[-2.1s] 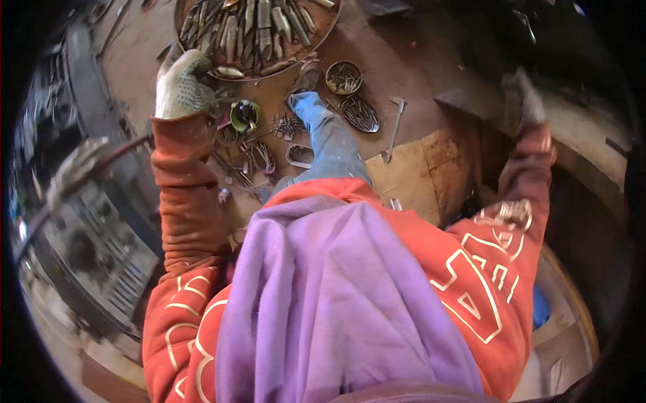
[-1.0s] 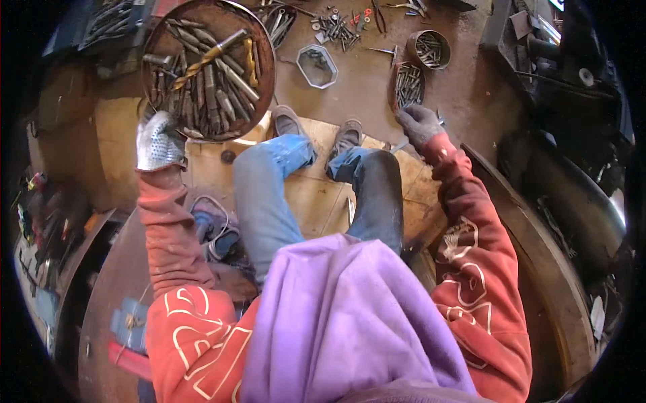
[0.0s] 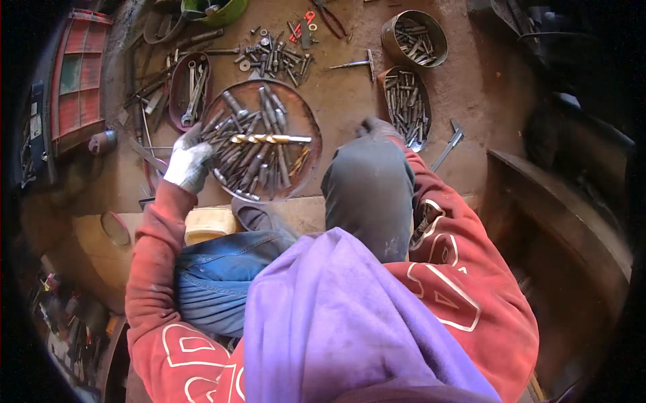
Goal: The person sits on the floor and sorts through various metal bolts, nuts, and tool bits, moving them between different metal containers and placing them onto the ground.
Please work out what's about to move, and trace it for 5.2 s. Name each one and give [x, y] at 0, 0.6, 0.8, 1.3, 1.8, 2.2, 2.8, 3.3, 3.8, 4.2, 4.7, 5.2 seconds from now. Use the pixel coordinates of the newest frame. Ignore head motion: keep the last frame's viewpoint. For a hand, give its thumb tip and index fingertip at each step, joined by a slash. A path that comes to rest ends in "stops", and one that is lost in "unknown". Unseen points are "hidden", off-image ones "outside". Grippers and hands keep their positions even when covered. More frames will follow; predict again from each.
round rusty metal tray: [262, 139] [301, 140] [311, 140] [301, 137] [357, 165] [413, 143] [279, 166] [250, 167] stops
bunch of assorted drill and tool bits: [256, 149] [297, 146] [308, 144] [317, 127] stops
long gold twist drill bit: [271, 139] [304, 132] [307, 132] [277, 137] [246, 144] [246, 144] [246, 144] [246, 144] [273, 145] [239, 136] [226, 152] hidden
grey octagonal container: [316, 105] [316, 105] [316, 105] [316, 105] [175, 125] stops
dark steel drill bit: hidden hidden hidden hidden [305, 160] [305, 160] [214, 145] [247, 169] [244, 160] [241, 152] [238, 143] [241, 138]
thick steel tool bit: hidden hidden hidden hidden [330, 145] [330, 145] [330, 145] [324, 144] [307, 167] [257, 181] [250, 176] [256, 160]
left hand: [209, 145]/[215, 122] [263, 148]/[268, 140] [274, 148]/[279, 138] [292, 157]/[282, 121] [225, 136]/[217, 110] [284, 162]/[290, 154] [220, 128]/[222, 123] [250, 175]/[245, 173] [276, 128]/[265, 129] [244, 116]/[244, 121] [237, 161]/[234, 154] [239, 157]/[229, 144]
right hand: [358, 130]/[363, 127] [349, 134]/[355, 135] [326, 147]/[334, 150] [336, 158]/[338, 147] [385, 180]/[389, 178] [425, 169]/[434, 160] [301, 169]/[305, 165] [331, 156]/[339, 149] [307, 182]/[319, 184] [261, 190]/[272, 185] [258, 186]/[270, 180] [265, 180]/[271, 176]

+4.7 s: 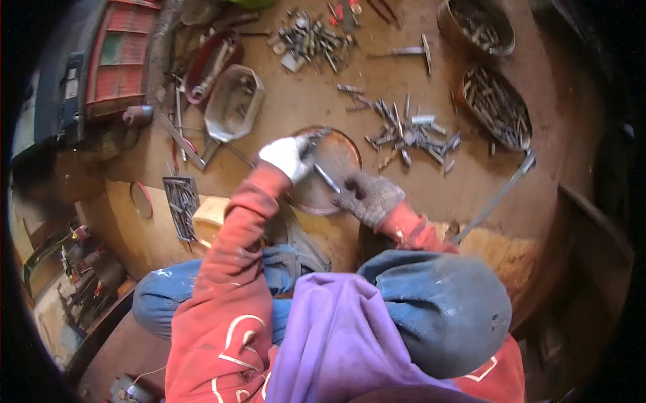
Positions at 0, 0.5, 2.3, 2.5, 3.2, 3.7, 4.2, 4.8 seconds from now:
long gold twist drill bit: [307, 147] hidden [426, 115] hidden hidden hidden hidden hidden
thick steel tool bit: [327, 178] [331, 158] hidden hidden hidden hidden hidden hidden
left hand: [311, 157]/[306, 147] [310, 150]/[299, 132] [421, 77]/[423, 81] [485, 11]/[481, 13] [358, 249]/[379, 175] [335, 102]/[334, 97] [391, 131]/[391, 122] [240, 98]/[238, 99]
right hand: [340, 195]/[351, 187] [342, 184]/[348, 179] [405, 184]/[406, 181] [424, 205]/[423, 203] [416, 147]/[422, 137] [432, 165]/[433, 165] [410, 178]/[422, 167] [412, 164]/[417, 162]

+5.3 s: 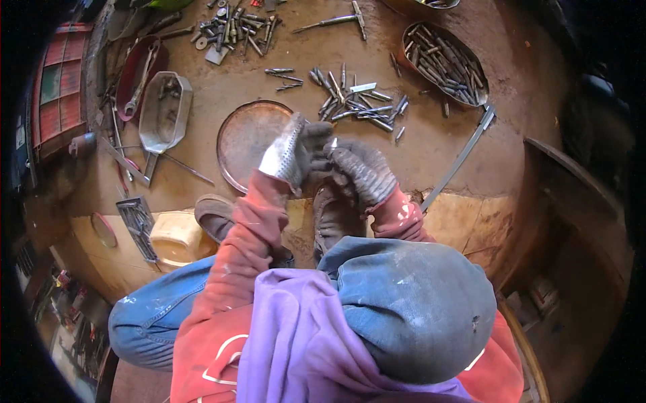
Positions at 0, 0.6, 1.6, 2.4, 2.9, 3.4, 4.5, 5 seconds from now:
left hand: [297, 116]/[331, 130] [255, 126]/[258, 125] [309, 94]/[310, 90] [301, 136]/[299, 127] [331, 105]/[327, 93] [333, 96]/[331, 85] [337, 117]/[348, 105] [336, 107]/[331, 100]
right hand: [335, 157]/[327, 155] [313, 170]/[313, 159] [389, 136]/[387, 129] [355, 124]/[356, 116] [297, 190]/[300, 185] [310, 187]/[311, 181] [424, 119]/[424, 109] [430, 157]/[434, 150]

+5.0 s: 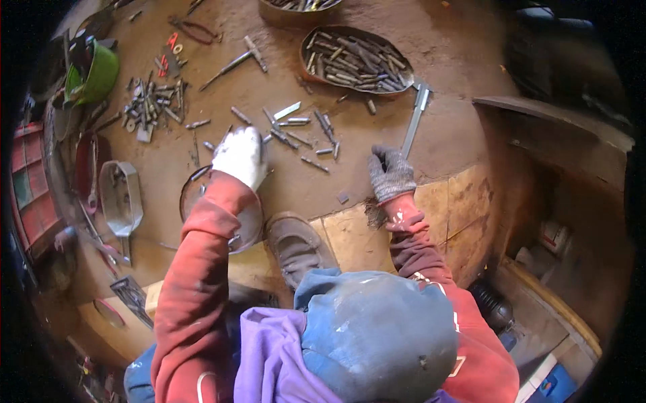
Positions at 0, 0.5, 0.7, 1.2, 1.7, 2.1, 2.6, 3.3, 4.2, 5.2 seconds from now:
short shiny steel cylinder: [266, 138] outside outside outside outside hidden hidden hidden hidden hidden
stubby steel tool bit: [370, 106] [363, 87] [373, 68] hidden hidden hidden hidden hidden hidden hidden
left hand: [261, 145]/[254, 141] [282, 103]/[270, 81] [239, 159]/[230, 144] [291, 95]/[292, 80] [297, 93]/[290, 59] [298, 93]/[293, 60] [304, 90]/[310, 82] [175, 161]/[184, 149] [267, 155]/[283, 156] [267, 174]/[283, 170]
right hand: [374, 159]/[377, 150] [358, 90]/[366, 84] [370, 80]/[381, 75] [364, 104]/[376, 95] outside outside [377, 100]/[383, 91] [328, 147]/[330, 125] [339, 156]/[341, 146] [334, 134]/[347, 129]

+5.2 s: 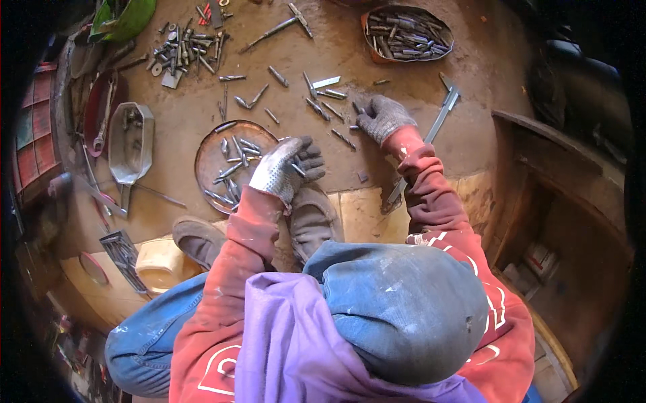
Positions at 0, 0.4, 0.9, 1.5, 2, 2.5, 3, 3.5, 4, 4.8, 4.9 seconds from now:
thin steel bit: hidden hidden hidden [352, 134] [344, 168] [351, 160] [350, 150] [348, 140] [352, 155] [326, 195] [322, 209]
slim silver bit: hidden hidden [331, 95] [331, 95] [325, 106] [317, 118] [332, 166] [336, 152] hidden hidden hidden
left hand: [295, 140]/[310, 140] [296, 136]/[311, 143] [270, 147]/[265, 131] [254, 180]/[251, 168] [320, 97]/[322, 93] [315, 151]/[312, 155] [326, 164]/[324, 167] [301, 130]/[299, 127] [244, 126]/[248, 119] [286, 135]/[286, 129] [284, 136]/[283, 127]
right hand: [362, 115]/[375, 113] [339, 150]/[347, 142] [323, 156]/[330, 152] [356, 144]/[358, 139] [347, 179]/[352, 167] [355, 165]/[343, 166] [342, 155]/[345, 143] [346, 151]/[347, 146] [351, 164]/[353, 159] [336, 207]/[333, 200] [331, 216]/[337, 207]

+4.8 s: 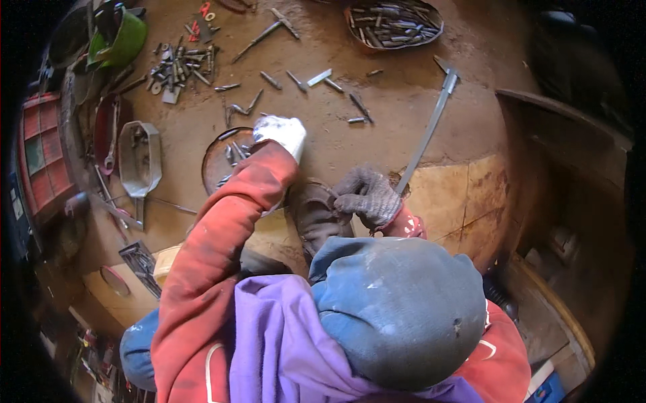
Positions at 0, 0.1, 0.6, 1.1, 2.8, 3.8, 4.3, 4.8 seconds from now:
thin steel bit: [329, 190] [327, 205] [369, 167] [360, 151] hidden hidden hidden hidden
left hand: [287, 136]/[287, 130] [286, 137]/[284, 129] [284, 133]/[283, 130] [287, 130]/[289, 126] [228, 118]/[220, 119] [234, 161]/[239, 145] [233, 100]/[229, 89] [225, 113]/[218, 108]
right hand: [340, 201]/[338, 195] [336, 211]/[342, 202] [370, 175]/[382, 174] [360, 154]/[367, 153] [323, 156]/[317, 152] [297, 178]/[307, 169] [285, 120]/[288, 118] [257, 109]/[251, 107]

